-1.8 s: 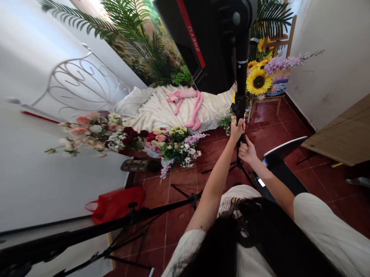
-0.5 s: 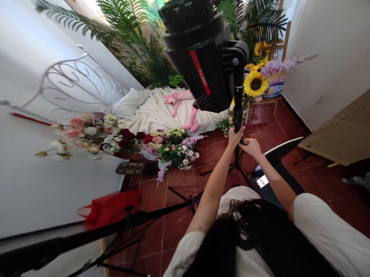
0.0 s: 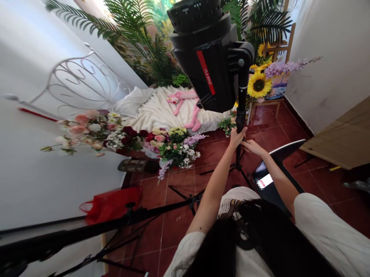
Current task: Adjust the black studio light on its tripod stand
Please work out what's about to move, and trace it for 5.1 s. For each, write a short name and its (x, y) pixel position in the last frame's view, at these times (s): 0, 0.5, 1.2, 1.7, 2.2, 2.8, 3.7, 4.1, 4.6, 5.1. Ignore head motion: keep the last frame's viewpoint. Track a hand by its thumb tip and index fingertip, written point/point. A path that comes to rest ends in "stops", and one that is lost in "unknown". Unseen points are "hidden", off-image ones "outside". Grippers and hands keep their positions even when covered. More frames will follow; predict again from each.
black studio light with red stripe on tripod stand: (213, 68) (213, 68) (214, 68) (215, 159) stops
black softbox light on tripod stand: (87, 232) (87, 232) (87, 232) (87, 232) (87, 232) outside outside outside outside outside
left hand: (248, 125)/(244, 136) (249, 126)/(244, 135) (245, 134)/(241, 126) (189, 187)/(192, 186) unknown
right hand: (238, 141)/(249, 149) (239, 142)/(249, 149) (240, 140)/(246, 148) (232, 159)/(238, 166) (216, 164)/(225, 167) (202, 175)/(214, 175) (133, 205)/(130, 209) (136, 201)/(133, 201) (135, 201)/(130, 204) (133, 200)/(127, 203)

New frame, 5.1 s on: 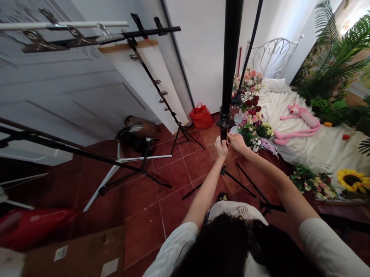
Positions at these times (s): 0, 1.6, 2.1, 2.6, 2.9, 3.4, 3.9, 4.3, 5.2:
black softbox light on tripod stand: (228, 81) (228, 83) (228, 86) (228, 94) stops
left hand: (223, 140)/(227, 144) (224, 139)/(226, 142) (226, 139)/(222, 136) unknown
right hand: (230, 140)/(226, 136) (213, 130)/(223, 106) (212, 126)/(218, 117) (215, 139)/(219, 133) (216, 140)/(220, 133) (231, 153)/(229, 142) (230, 139)/(226, 137) (227, 135)/(228, 136) (232, 139)/(231, 136)

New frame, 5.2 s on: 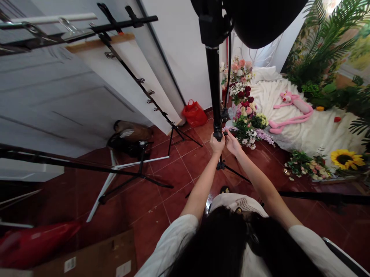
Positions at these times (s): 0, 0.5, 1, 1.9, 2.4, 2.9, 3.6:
black studio light with red stripe on tripod stand: (338, 199) (338, 199) (338, 199) (338, 199) outside outside outside
black softbox light on tripod stand: (214, 83) (215, 84) (215, 86) (272, 139) stops
left hand: (222, 133)/(220, 134) (221, 133)/(219, 135) (222, 132)/(219, 134) (254, 155)/(252, 154) (364, 198)/(363, 196) unknown

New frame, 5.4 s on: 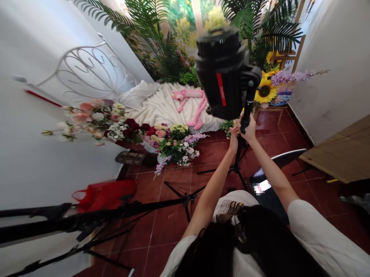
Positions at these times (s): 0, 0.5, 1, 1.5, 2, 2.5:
black studio light with red stripe on tripod stand: (225, 81) (225, 89) (224, 86) stops

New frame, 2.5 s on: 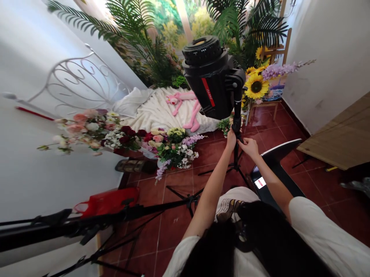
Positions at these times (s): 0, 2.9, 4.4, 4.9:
black studio light with red stripe on tripod stand: (211, 83) (170, 136) stops
black softbox light on tripod stand: (61, 230) hidden outside outside
right hand: (238, 141)/(247, 145) (174, 182)/(188, 180) (130, 196)/(123, 198) (126, 199)/(125, 199)

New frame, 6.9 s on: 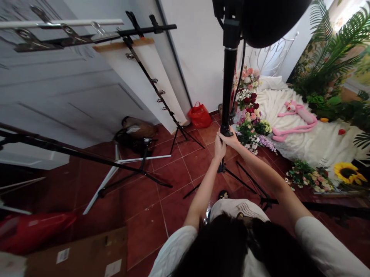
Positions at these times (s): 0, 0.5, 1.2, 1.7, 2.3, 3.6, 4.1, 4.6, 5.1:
black softbox light on tripod stand: (228, 83) (227, 74) (224, 77) (225, 78) (226, 77) (226, 81) (227, 78) (228, 78) (215, 75)
right hand: (216, 130)/(218, 126) (213, 119)/(220, 111) (234, 146)/(229, 137) (230, 140)/(226, 136) (227, 133)/(229, 134) (229, 131)/(229, 137) (229, 131)/(233, 138) (263, 150)/(262, 154) (310, 183)/(308, 190)

